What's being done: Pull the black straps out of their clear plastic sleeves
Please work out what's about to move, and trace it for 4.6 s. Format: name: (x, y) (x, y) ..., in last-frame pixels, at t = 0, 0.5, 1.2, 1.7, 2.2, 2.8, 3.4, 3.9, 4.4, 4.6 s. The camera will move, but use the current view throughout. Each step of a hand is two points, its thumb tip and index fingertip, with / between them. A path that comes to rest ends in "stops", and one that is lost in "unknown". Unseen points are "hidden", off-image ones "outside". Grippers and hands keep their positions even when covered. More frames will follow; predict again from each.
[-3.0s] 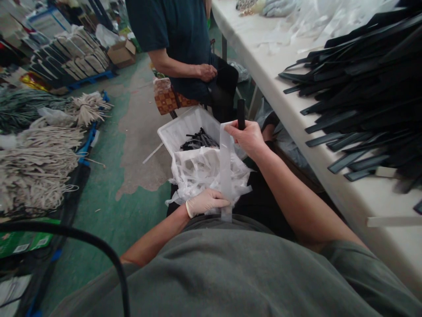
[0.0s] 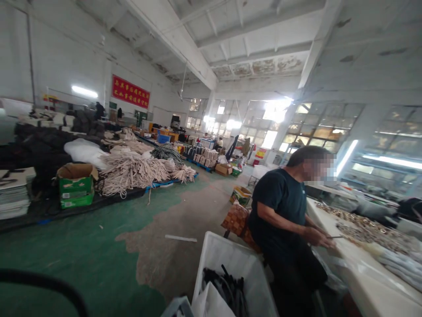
clear plastic sleeve: hidden hidden outside outside (180, 277) outside outside outside outside outside

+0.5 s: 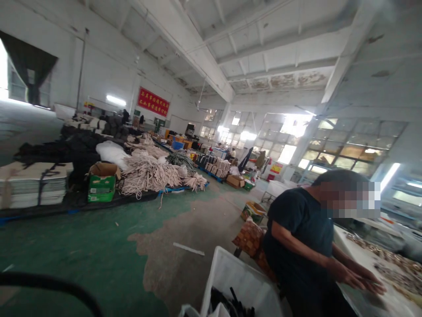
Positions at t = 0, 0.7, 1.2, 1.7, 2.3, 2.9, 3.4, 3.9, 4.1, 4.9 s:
clear plastic sleeve: hidden outside outside (199, 287) outside outside outside outside outside outside

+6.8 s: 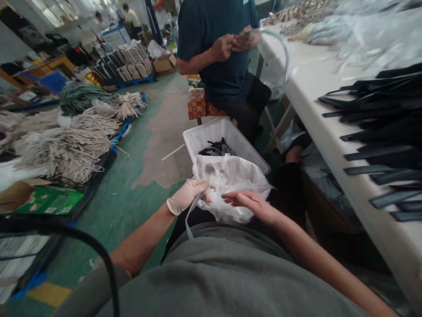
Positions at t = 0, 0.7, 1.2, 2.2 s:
clear plastic sleeve: (192, 210) (253, 174) (252, 177) (237, 188)
left hand: (209, 182)/(214, 190) (243, 197)/(242, 197) (240, 193)/(243, 201) (248, 211)/(244, 209)
right hand: (237, 192)/(226, 196) (262, 140)/(247, 153) (243, 173)/(236, 176) (239, 180)/(241, 188)

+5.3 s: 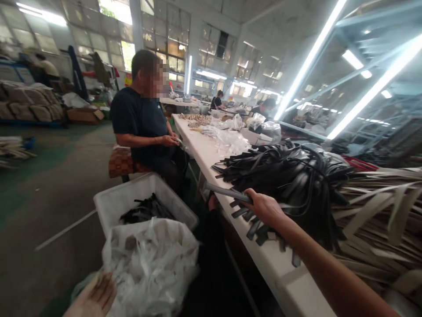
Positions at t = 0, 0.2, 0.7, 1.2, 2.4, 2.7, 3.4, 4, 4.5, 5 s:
clear plastic sleeve: hidden (69, 299) (95, 293) (87, 305) outside (83, 307) outside outside (70, 309) (70, 306)
black strap: (237, 196) (205, 222) (134, 294) (130, 294) (122, 298) (125, 302) (121, 295) (121, 297) stops
bunch of black straps: (232, 193) (207, 204) (144, 262) (133, 274) (115, 284) (114, 303) (95, 293) (120, 275) (114, 275) (126, 280)
left hand: (98, 279)/(99, 274) (117, 271)/(113, 273) (111, 282)/(115, 284) (105, 293)/(111, 293) (93, 307)/(104, 300) (99, 310)/(103, 307) (108, 296)/(118, 296) (102, 292)/(113, 290) (112, 288)/(125, 290) (106, 289)/(115, 287)
right hand: (243, 202)/(245, 198) (209, 217)/(216, 230) (143, 294)/(152, 295) (141, 296)/(150, 298) (132, 299)/(143, 301) (136, 305)/(144, 304) (118, 301)/(126, 306) (125, 297)/(135, 303) (128, 295)/(138, 302) (130, 302)/(139, 306)

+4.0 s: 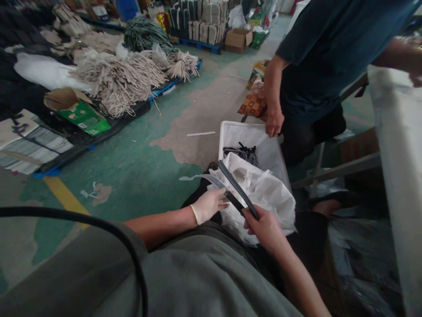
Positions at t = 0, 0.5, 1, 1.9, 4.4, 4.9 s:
clear plastic sleeve: (204, 178) (213, 182) (215, 181) (234, 214) (303, 150) hidden
black strap: (236, 203) (236, 203) (238, 206) (248, 223) (332, 176) hidden
bunch of black straps: (239, 190) (235, 186) (243, 198) (294, 235) outside hidden
left hand: (229, 190)/(232, 194) (235, 194)/(238, 202) (232, 191)/(235, 194) (221, 191)/(228, 198) (292, 88)/(284, 93) (242, 197)/(231, 198)
right hand: (239, 207)/(241, 215) (241, 207)/(241, 215) (243, 214)/(243, 219) (269, 228)/(265, 227) outside unknown

